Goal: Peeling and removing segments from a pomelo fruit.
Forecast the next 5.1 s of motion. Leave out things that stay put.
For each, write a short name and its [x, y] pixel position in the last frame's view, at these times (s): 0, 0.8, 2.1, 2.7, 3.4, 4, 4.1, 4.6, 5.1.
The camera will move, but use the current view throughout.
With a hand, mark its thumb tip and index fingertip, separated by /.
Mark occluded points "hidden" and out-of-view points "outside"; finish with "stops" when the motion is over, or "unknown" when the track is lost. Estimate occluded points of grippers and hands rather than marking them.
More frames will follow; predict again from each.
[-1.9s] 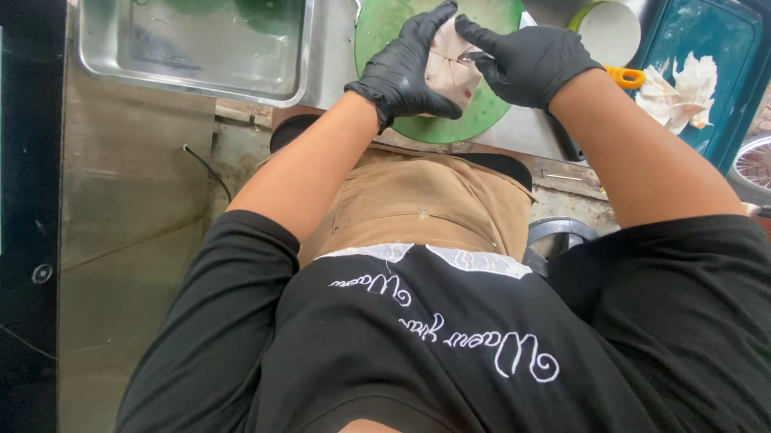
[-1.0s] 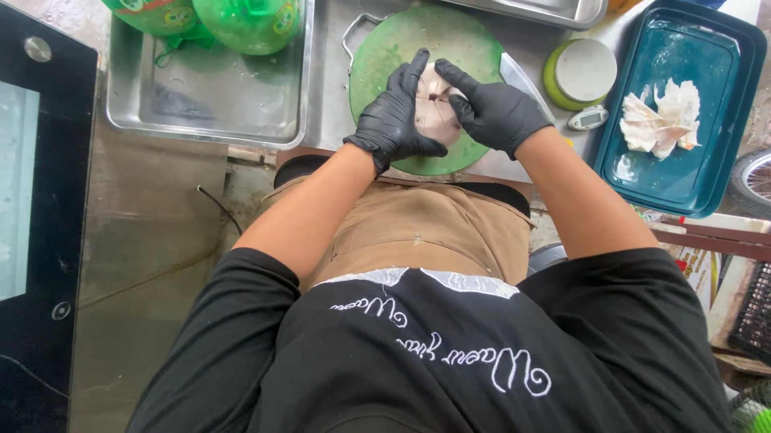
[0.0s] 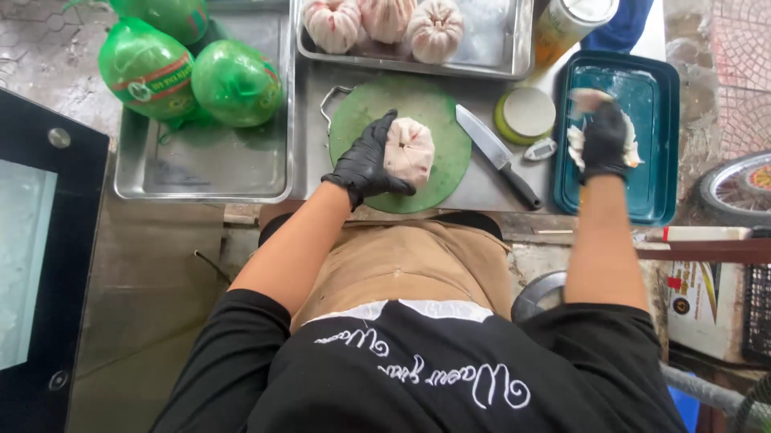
peeled pomelo: [407, 152] [433, 163] [445, 160] [433, 157] [433, 157] [427, 156] [428, 156] [432, 152] [426, 168]
small orange-handled knife: hidden hidden hidden [466, 146] [537, 144] [534, 177] [534, 159] hidden hidden
piece of pomelo pith: hidden hidden hidden hidden hidden hidden hidden [441, 115] [579, 120]
left hand: [410, 196]/[390, 112] [447, 191]/[417, 124] [443, 187]/[449, 115] [445, 191]/[414, 122] [447, 189]/[413, 120] [440, 187]/[413, 123] [441, 189]/[411, 123] [442, 190]/[407, 121] [415, 194]/[422, 120]
right hand: [591, 113]/[591, 105] [453, 151]/[457, 106] [609, 99]/[600, 90] [471, 152]/[461, 123] [456, 153]/[433, 129] [445, 158]/[425, 127] [447, 158]/[424, 129] [449, 118]/[441, 106] [596, 119]/[588, 120]

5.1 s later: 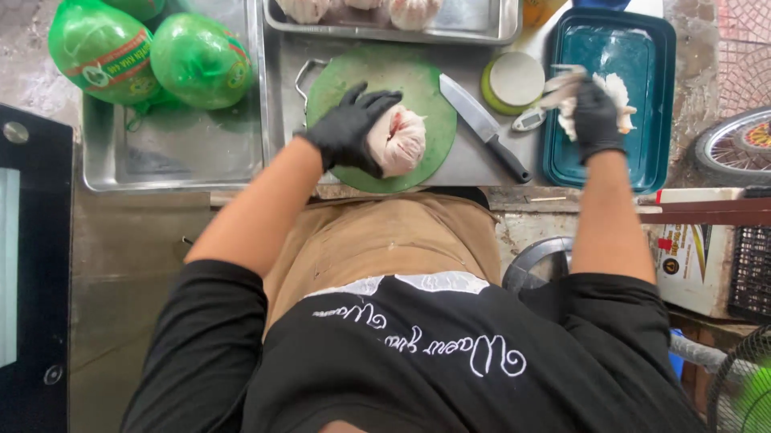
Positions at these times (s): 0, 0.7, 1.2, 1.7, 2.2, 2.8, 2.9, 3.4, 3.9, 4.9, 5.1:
peeled pomelo: [398, 141] [405, 135] [407, 133] [405, 129] [405, 130] [408, 133] [408, 132] [414, 151] [425, 134] [418, 140] [416, 138]
small orange-handled knife: hidden [583, 182] [526, 150] [498, 180] [506, 166] hidden hidden hidden [553, 188] [522, 154] [503, 181]
piece of pomelo pith: hidden hidden hidden hidden hidden [429, 105] [467, 86] [589, 127] hidden hidden hidden
left hand: [387, 170]/[392, 88] [399, 179]/[401, 87] [413, 169]/[392, 84] [412, 161]/[386, 79] [413, 164]/[384, 85] [415, 171]/[387, 88] [413, 177]/[391, 90] [400, 185]/[424, 99] [431, 171]/[409, 86] [424, 176]/[408, 96] [424, 174]/[406, 96]
right hand: [581, 83]/[572, 84] [487, 137]/[483, 106] [430, 140]/[410, 108] [418, 134]/[405, 105] [416, 130]/[402, 98] [452, 93]/[451, 83] [479, 86]/[479, 77] [631, 131]/[654, 116] [466, 143]/[460, 110] [442, 148]/[418, 113] [429, 146]/[415, 115]

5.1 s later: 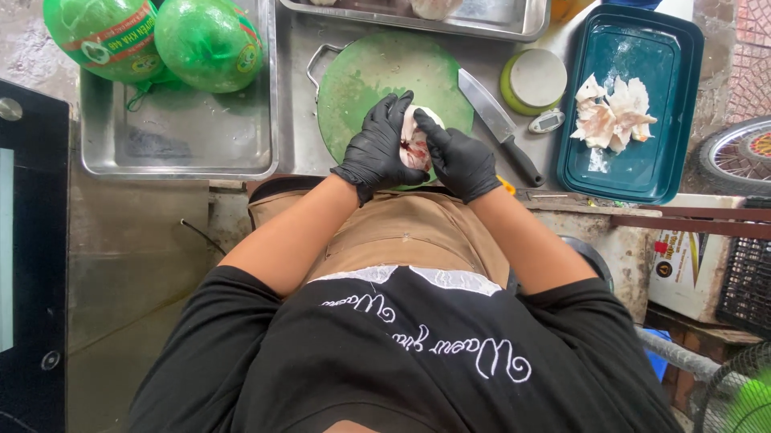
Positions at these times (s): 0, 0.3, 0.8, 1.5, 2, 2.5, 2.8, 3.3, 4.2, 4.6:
peeled pomelo: [417, 138] [419, 139] [422, 138] [418, 133] [416, 136] [419, 148] [409, 165] [423, 153] [418, 146] [417, 143]
small orange-handled knife: [505, 185] hidden hidden hidden [484, 175] [504, 171] [515, 169] [671, 235] [515, 186] [526, 196]
piece of pomelo pith: hidden hidden hidden hidden [432, 100] [430, 102] [512, 61] [611, 83] stops
left hand: [424, 175]/[407, 94] [427, 175]/[408, 92] [427, 174]/[406, 92] [429, 175]/[405, 94] [423, 176]/[402, 96] [420, 182]/[407, 107] [399, 196]/[418, 120] [411, 189]/[415, 94] [428, 181]/[395, 105] [428, 183]/[391, 103]
right hand: [431, 146]/[417, 115] [440, 144]/[431, 108] [449, 120]/[441, 95] [442, 117]/[435, 94] [461, 111]/[451, 113] [440, 105]/[434, 91] [524, 78]/[531, 75] [592, 144]/[617, 127] [436, 158]/[422, 119] [433, 150]/[426, 110]

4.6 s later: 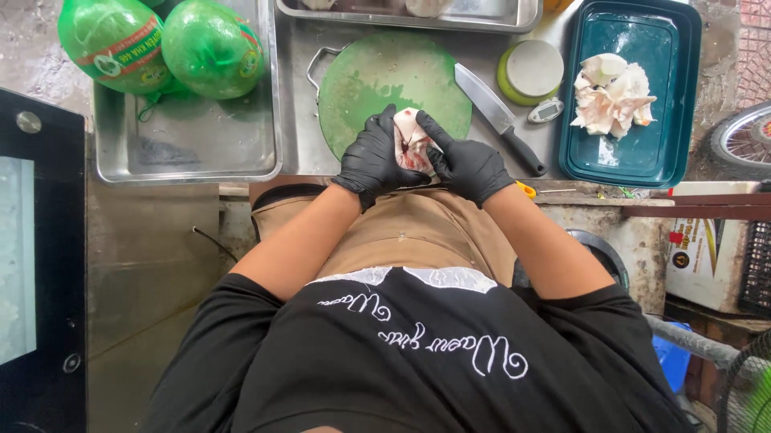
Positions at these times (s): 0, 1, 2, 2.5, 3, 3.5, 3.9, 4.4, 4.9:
peeled pomelo: [413, 142] [421, 149] [418, 151] [421, 149] [421, 149] [416, 152] [430, 149] [429, 161] [428, 165]
small orange-handled knife: [523, 189] [632, 180] [526, 158] [542, 177] hidden hidden hidden hidden hidden
piece of pomelo pith: hidden hidden hidden hidden [419, 114] [510, 73] hidden hidden hidden
left hand: [426, 181]/[386, 105] [424, 188]/[407, 105] [415, 186]/[412, 110] [417, 185]/[407, 105] [420, 185]/[401, 106] [413, 186]/[397, 109] [431, 188]/[416, 103] [428, 194]/[422, 122] [427, 199]/[422, 138]
right hand: [429, 148]/[420, 110] [637, 119]/[639, 99] [441, 147]/[418, 112] [438, 148]/[422, 113] [430, 116]/[424, 103] [524, 78]/[520, 70] [661, 93]/[666, 86] [489, 144]/[474, 128] [440, 130]/[428, 123]

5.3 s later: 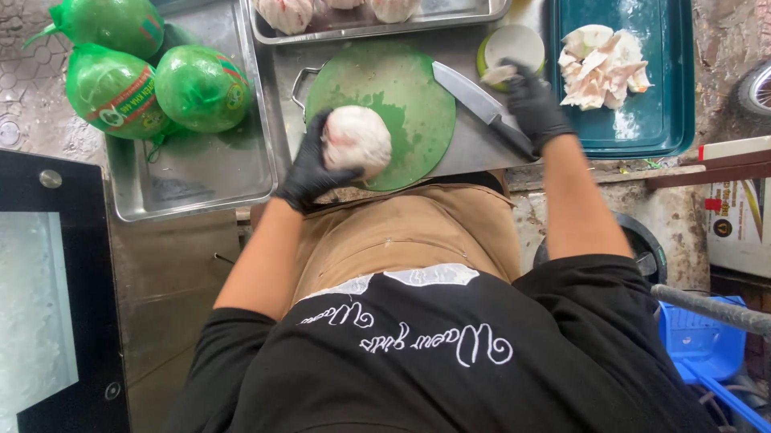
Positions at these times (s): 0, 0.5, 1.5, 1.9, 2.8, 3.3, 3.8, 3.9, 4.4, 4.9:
peeled pomelo: [357, 142] [344, 75] [359, 113] [362, 112] [380, 120] stops
small orange-handled knife: hidden [695, 192] [482, 209] [483, 190] [402, 124] [403, 120] hidden hidden hidden hidden
left hand: [362, 173]/[332, 111] [371, 121]/[301, 61] [327, 114]/[343, 81] [349, 121]/[353, 62] [400, 153]/[357, 81] [402, 152]/[357, 82] [403, 148]/[356, 84] [402, 148]/[355, 84] [402, 144]/[355, 83] [397, 148]/[352, 90]
right hand: [511, 80]/[506, 65] [624, 113]/[631, 87] [485, 149]/[458, 158] [485, 132]/[467, 135] [402, 125]/[393, 88] [403, 125]/[395, 91] [402, 121]/[391, 97] [405, 119]/[394, 92] [401, 111]/[391, 92] [408, 97]/[401, 83]

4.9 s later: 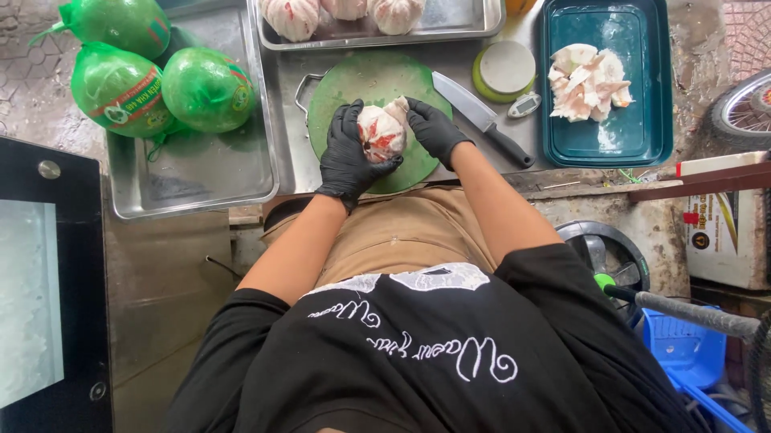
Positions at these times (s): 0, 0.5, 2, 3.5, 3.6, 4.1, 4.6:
peeled pomelo: [381, 133] [385, 136] [378, 154] [386, 139] stops
left hand: [398, 159]/[357, 103] [399, 163]/[365, 107] [391, 191]/[373, 142] [405, 168]/[362, 111] stops
right hand: [408, 113]/[402, 100] [410, 115]/[402, 103] [439, 147]/[429, 133] [402, 161]/[394, 125] [402, 162]/[395, 123] [396, 152]/[388, 124] [399, 157]/[388, 124]

